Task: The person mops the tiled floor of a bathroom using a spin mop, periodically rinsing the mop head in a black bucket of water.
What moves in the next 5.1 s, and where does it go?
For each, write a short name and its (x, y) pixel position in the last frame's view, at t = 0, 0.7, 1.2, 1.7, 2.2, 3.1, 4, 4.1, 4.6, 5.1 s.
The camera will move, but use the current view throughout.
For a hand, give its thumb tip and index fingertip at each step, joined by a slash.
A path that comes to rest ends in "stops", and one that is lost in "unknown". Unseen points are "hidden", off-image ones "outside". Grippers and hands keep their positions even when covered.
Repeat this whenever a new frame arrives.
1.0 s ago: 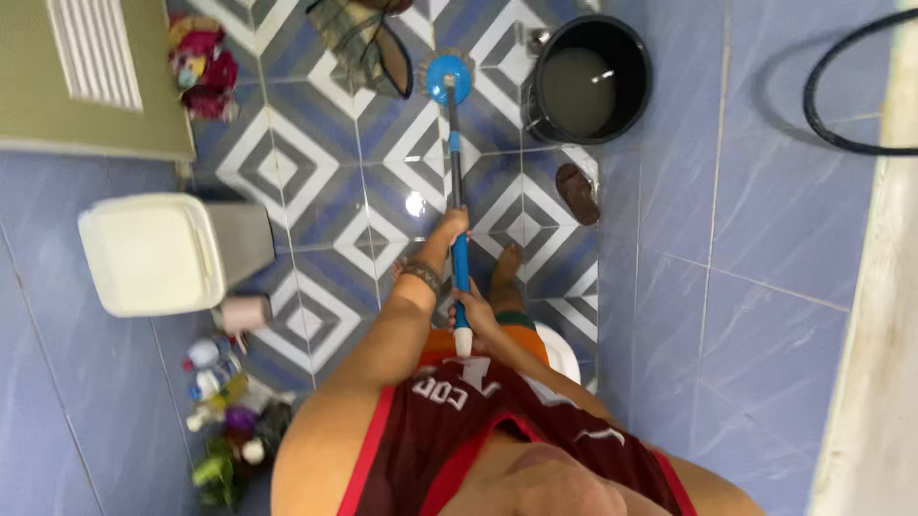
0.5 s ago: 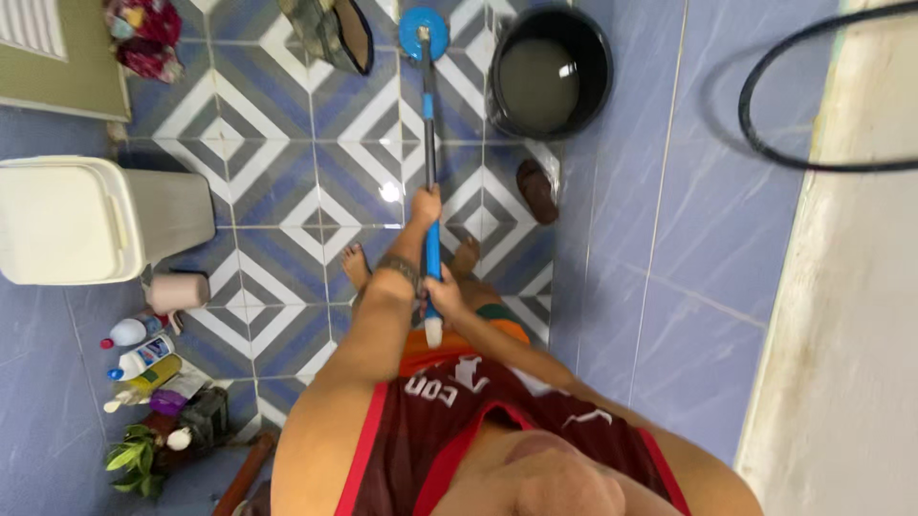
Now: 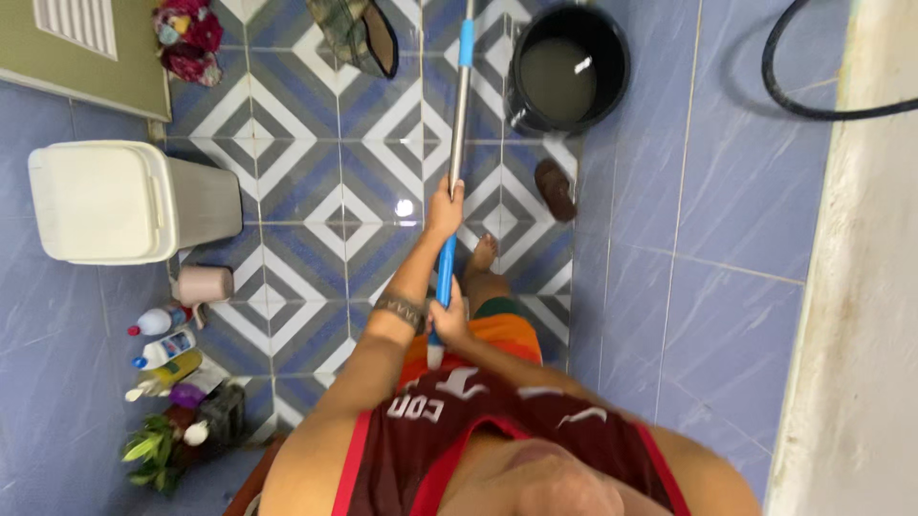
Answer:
spin mop with blue round head: (459, 129) (475, 82) (485, 86) (476, 88) (472, 106) (493, 111) (442, 90) (435, 82) (377, 181) (335, 212)
left hand: (459, 185)/(451, 177) (474, 135)/(470, 130) (485, 143)/(478, 142) (484, 130)/(474, 133) (481, 150)/(468, 140) (495, 132)/(502, 118) (453, 168)/(450, 146) (446, 159)/(445, 130) (375, 234)/(377, 232) (339, 279)/(348, 264)
right hand: (432, 307)/(448, 273) (441, 246)/(447, 224) (461, 257)/(460, 243) (453, 226)/(459, 221) (464, 218)/(465, 211) (503, 211)/(501, 188) (397, 172)/(406, 158) (391, 154)/(403, 140) (305, 302)/(304, 291) (281, 310)/(274, 297)

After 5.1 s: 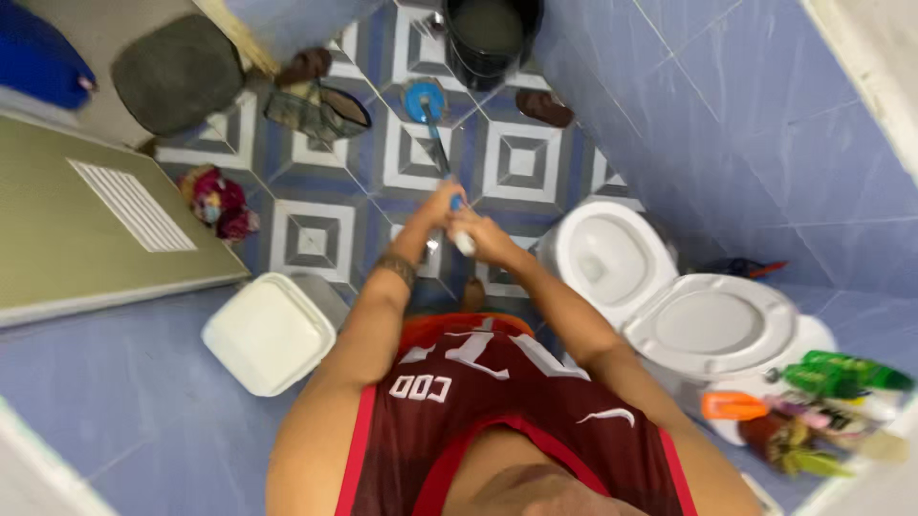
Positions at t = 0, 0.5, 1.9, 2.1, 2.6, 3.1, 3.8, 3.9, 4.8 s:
spin mop with blue round head: (442, 158) (415, 172) outside outside outside outside outside outside (381, 22)
left hand: (471, 213)/(470, 196) (431, 232)/(432, 216) (409, 81)/(401, 78) (396, 54)/(380, 50) (424, 31)/(412, 23) (409, 76)/(401, 67) (403, 63)/(402, 53) (403, 61)/(404, 50) (395, 96)/(403, 80)
right hand: (460, 245)/(451, 235) (414, 277)/(401, 260) (305, 81)/(304, 67) (182, 50)/(202, 70) (302, 61)/(288, 65) (299, 118)/(309, 102) (307, 100)/(305, 85) (312, 96)/(306, 72) (317, 112)/(308, 53)

